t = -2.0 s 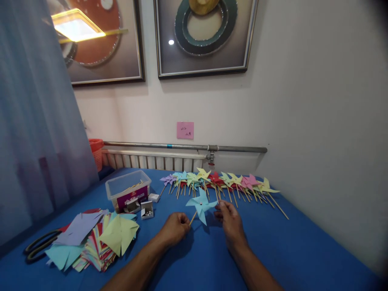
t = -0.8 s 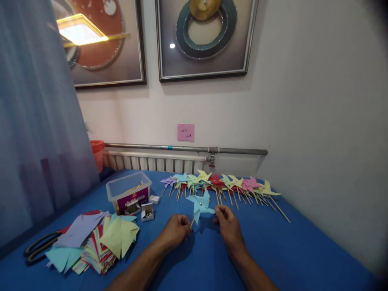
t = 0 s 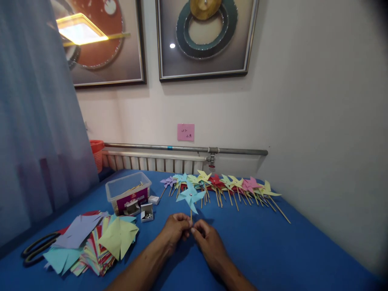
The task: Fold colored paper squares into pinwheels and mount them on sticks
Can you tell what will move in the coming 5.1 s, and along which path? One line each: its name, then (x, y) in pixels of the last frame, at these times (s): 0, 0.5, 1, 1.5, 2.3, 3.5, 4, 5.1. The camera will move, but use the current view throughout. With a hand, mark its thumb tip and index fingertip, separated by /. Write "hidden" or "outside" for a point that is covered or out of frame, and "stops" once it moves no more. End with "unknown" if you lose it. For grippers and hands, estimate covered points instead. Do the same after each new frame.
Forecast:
light blue paper pinwheel on a stick: (191, 196) (187, 196) (186, 197) (195, 196) (229, 179) stops
pale yellow pinwheel paper: (119, 235) (119, 235) (119, 235) (119, 235) (119, 235) (119, 235) (119, 235) (186, 216)
left hand: (193, 221)/(190, 222) (194, 221)/(189, 223) (197, 222)/(190, 224) (197, 222)/(192, 226) (198, 228)/(194, 230) (194, 232)/(196, 236) (165, 236)/(167, 241) (180, 203)/(175, 205)
right hand: (192, 227)/(193, 233) (193, 228)/(193, 233) (195, 228)/(194, 234) (204, 225)/(202, 228) (232, 197)/(231, 201) (197, 233)/(200, 244) (200, 231)/(205, 243) (208, 210)/(201, 217)

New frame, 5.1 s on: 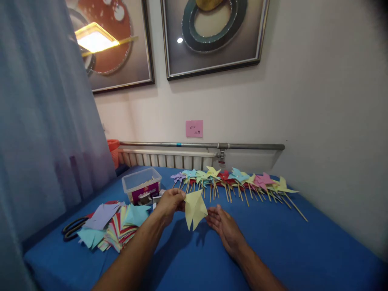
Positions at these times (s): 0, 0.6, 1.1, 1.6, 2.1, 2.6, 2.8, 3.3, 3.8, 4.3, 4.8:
pale yellow pinwheel paper: (195, 208) (200, 212) (211, 215) (205, 217) stops
left hand: (188, 196)/(184, 197) (191, 202)/(188, 205) (202, 213)/(197, 216) (198, 207)/(194, 210) (196, 212)/(197, 214) (200, 214)/(205, 218) (200, 215)/(204, 218) (200, 210)/(198, 213) (204, 214)/(196, 218) stops
right hand: (217, 203)/(210, 210) (204, 212)/(198, 206) (211, 207)/(211, 209) (205, 212)/(203, 210) (205, 212)/(202, 213) (208, 209)/(202, 214) (206, 211)/(202, 214) (204, 213)/(204, 211) stops

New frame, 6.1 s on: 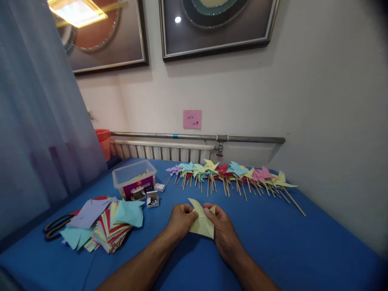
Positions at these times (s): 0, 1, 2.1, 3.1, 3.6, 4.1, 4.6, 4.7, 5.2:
pale yellow pinwheel paper: (202, 218) (202, 219) (197, 213) (200, 217) (200, 216) (202, 216) (199, 218) (199, 216) (193, 210)
left hand: (197, 213)/(194, 216) (201, 214)/(195, 217) (196, 208)/(190, 211) (200, 213)/(194, 215) (202, 213)/(195, 216) (206, 216)/(198, 217) (201, 216)/(195, 216) (199, 213)/(193, 214) (192, 206)/(186, 207)
right hand: (204, 207)/(204, 206) (201, 213)/(204, 211) (200, 211)/(199, 206) (200, 211)/(202, 209) (200, 213)/(203, 207) (200, 214)/(204, 207) (199, 216)/(202, 209) (200, 214)/(201, 206) (195, 228)/(194, 212)

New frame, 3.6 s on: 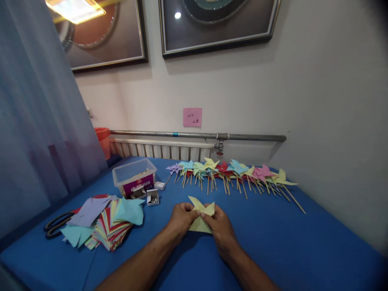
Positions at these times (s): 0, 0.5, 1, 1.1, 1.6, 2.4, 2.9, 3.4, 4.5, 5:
pale yellow pinwheel paper: (200, 214) (202, 214) (199, 215) (199, 214) (193, 208) (197, 208) (198, 208) (198, 208) (203, 210) (208, 206)
left hand: (202, 211)/(195, 214) (207, 214)/(198, 215) (201, 214)/(195, 214) (199, 211)/(193, 212) (192, 204)/(186, 205) (197, 207)/(192, 209) (198, 208)/(193, 210) (198, 209)/(192, 210) (191, 199)/(188, 205) (162, 192)/(161, 195)
right hand: (200, 211)/(203, 205) (200, 212)/(204, 205) (199, 214)/(202, 207) (200, 212)/(201, 204) (195, 225)/(194, 210) (200, 210)/(203, 220) (200, 212)/(205, 222) (199, 212)/(204, 221) (204, 208)/(201, 208) (208, 205)/(207, 206)

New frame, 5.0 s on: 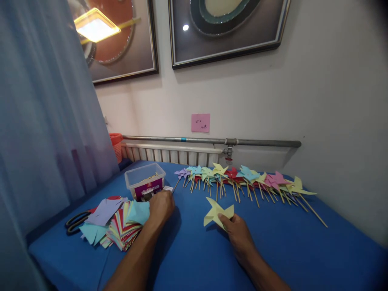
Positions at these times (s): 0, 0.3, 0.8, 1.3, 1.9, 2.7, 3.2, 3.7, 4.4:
small open white thumbtack box: hidden hidden hidden (166, 203) (174, 205) (173, 208) stops
left hand: (171, 196)/(170, 200) (164, 200)/(165, 202) (162, 202)/(164, 202) (162, 204)/(164, 205) (170, 207)/(170, 208) (168, 201)/(168, 205) (195, 226)/(196, 229) (193, 228)/(198, 232) (195, 229)/(199, 233)

